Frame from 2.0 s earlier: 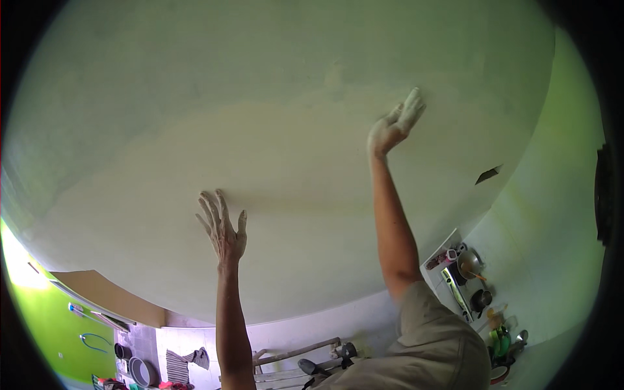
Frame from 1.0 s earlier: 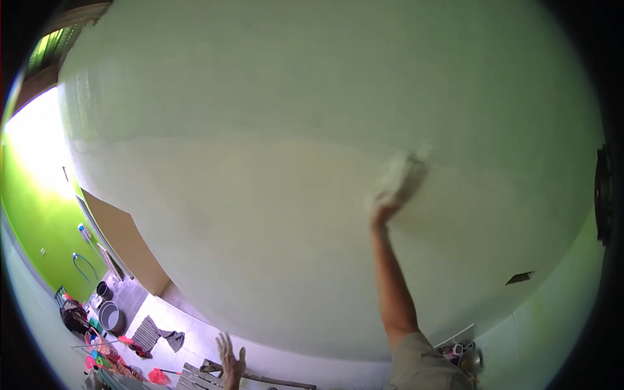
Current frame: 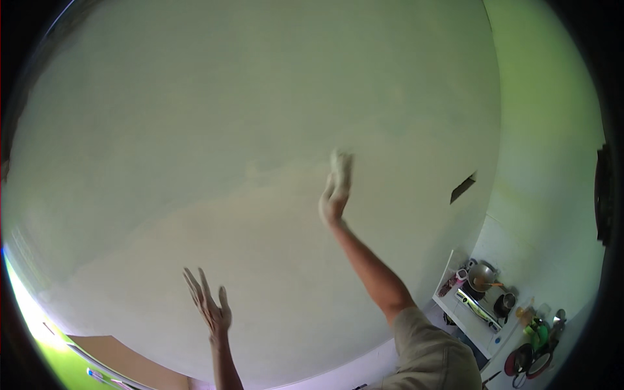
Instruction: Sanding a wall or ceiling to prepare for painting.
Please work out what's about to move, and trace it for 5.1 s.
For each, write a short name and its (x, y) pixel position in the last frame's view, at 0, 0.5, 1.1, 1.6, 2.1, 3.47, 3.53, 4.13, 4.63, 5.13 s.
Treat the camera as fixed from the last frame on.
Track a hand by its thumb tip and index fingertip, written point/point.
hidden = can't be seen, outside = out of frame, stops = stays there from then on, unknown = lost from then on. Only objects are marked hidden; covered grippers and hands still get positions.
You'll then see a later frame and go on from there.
dusty folded sandpaper: (343, 166) (385, 56) outside outside outside outside outside (405, 79) (421, 96) (392, 100)
left hand: (218, 284)/(196, 268) (231, 202)/(212, 184) (221, 214)/(201, 197) stops
right hand: (329, 173)/(336, 155) (380, 58)/(388, 46) outside outside outside outside outside (387, 83)/(388, 67) (411, 96)/(415, 85) (386, 108)/(385, 92)

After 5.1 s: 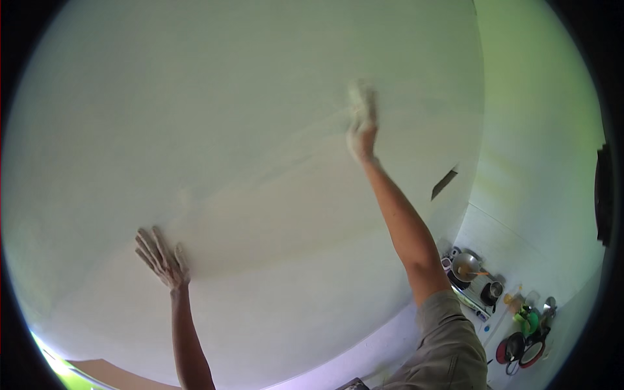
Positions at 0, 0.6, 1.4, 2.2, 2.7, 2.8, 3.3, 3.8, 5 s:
dusty folded sandpaper: (363, 97) (366, 82) (332, 120) (167, 178) (118, 224) (119, 220) (56, 261) (54, 273) (104, 341)
right hand: (356, 107)/(354, 89) (366, 87)/(373, 68) (310, 133)/(317, 111) (174, 191)/(151, 180) (125, 225)/(112, 212) (117, 228)/(109, 211) (61, 267)/(46, 263) (60, 271)/(48, 273) (112, 340)/(101, 345)

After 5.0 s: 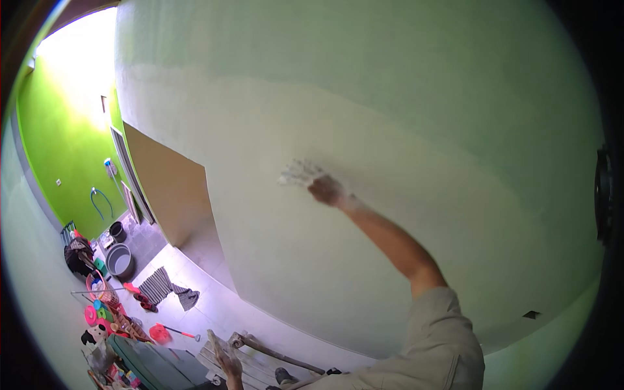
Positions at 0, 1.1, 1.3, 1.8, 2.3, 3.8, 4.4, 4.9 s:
dusty folded sandpaper: (295, 175) (300, 320) (230, 371) (231, 343) (305, 142) (173, 245) (158, 321) (174, 175)
left hand: (227, 343)/(209, 330) (306, 322)/(301, 317) (234, 367)/(231, 365) (231, 340)/(223, 336) (311, 153)/(306, 141) (168, 234)/(172, 234) (158, 315)/(151, 313) (177, 177)/(173, 163)
right hand: (308, 186)/(284, 175) (401, 257)/(392, 256) (419, 243)/(412, 241) (439, 187)/(437, 180) (433, 28)/(438, 11) unknown

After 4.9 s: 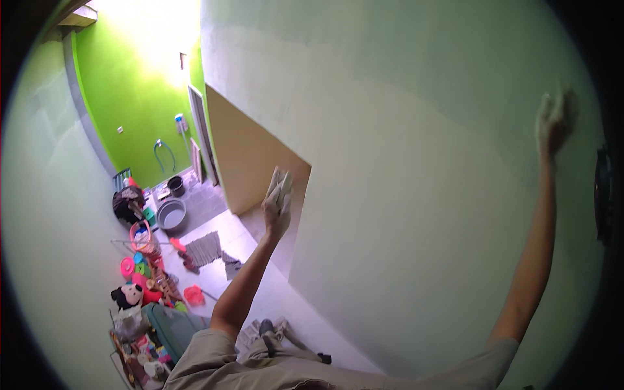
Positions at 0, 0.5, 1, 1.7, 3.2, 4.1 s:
dusty folded sandpaper: (283, 189) (365, 61) (367, 8) outside outside outside
left hand: (286, 191)/(283, 173) (365, 63)/(368, 48) (361, 7)/outside outside outside outside
right hand: (547, 90)/(558, 77) (507, 62)/(510, 39) (512, 63)/(513, 41) (509, 63)/(512, 42) (506, 66)/(512, 44) (513, 69)/(516, 45)

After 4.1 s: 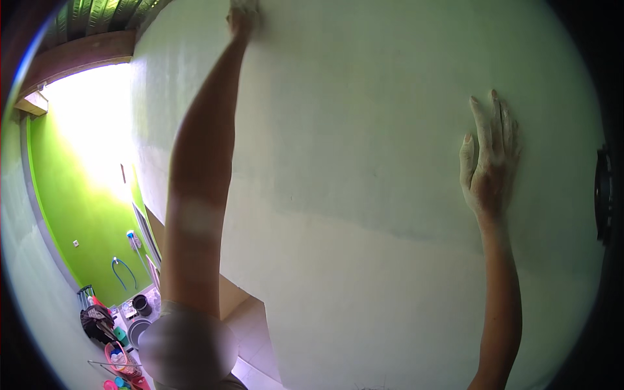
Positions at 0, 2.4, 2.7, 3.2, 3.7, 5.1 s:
dusty folded sandpaper: (250, 12) (276, 120) (296, 95) (223, 107) (262, 150) (239, 164)
left hand: outside (273, 125)/(274, 98) (274, 92)/(272, 68) (241, 110)/(239, 92) (247, 149)/(237, 130) (267, 183)/(264, 162)

